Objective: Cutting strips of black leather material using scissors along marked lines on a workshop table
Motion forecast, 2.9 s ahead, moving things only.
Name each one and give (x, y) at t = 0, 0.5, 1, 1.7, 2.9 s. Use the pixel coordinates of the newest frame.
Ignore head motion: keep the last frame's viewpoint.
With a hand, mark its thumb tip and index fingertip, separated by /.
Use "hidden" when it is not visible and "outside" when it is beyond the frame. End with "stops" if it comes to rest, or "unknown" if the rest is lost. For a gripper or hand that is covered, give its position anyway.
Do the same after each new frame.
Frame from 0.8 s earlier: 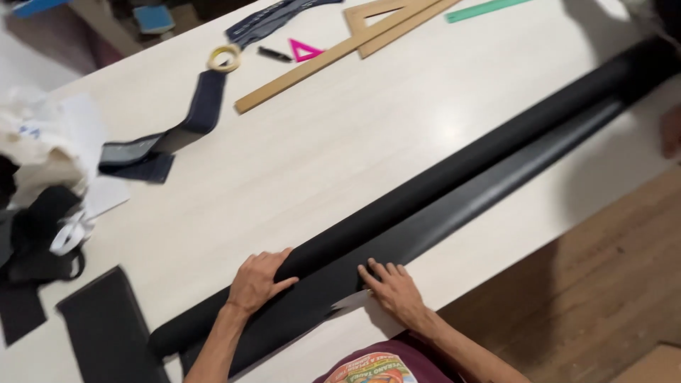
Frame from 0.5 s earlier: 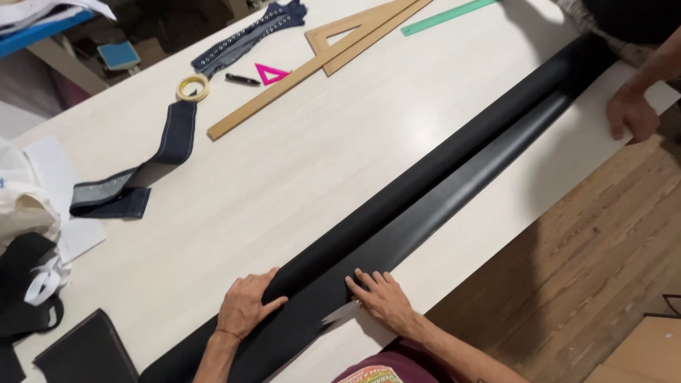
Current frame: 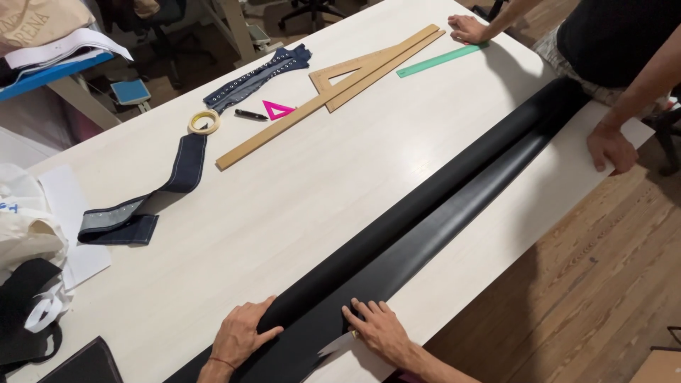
roll of black leather: (388, 236) (381, 237) (380, 238) (367, 226) (264, 231)
metal scissors: (340, 344) (330, 353) (312, 348) (321, 357) (376, 254)
left hand: (281, 328)/(274, 296) (268, 326)/(264, 291) (263, 321)/(253, 293) (268, 297)/(255, 270) outside
right hand: (353, 327)/(344, 308) (339, 340)/(325, 319) (317, 328)/(326, 325) (332, 337)/(330, 331) (382, 261)/(379, 242)

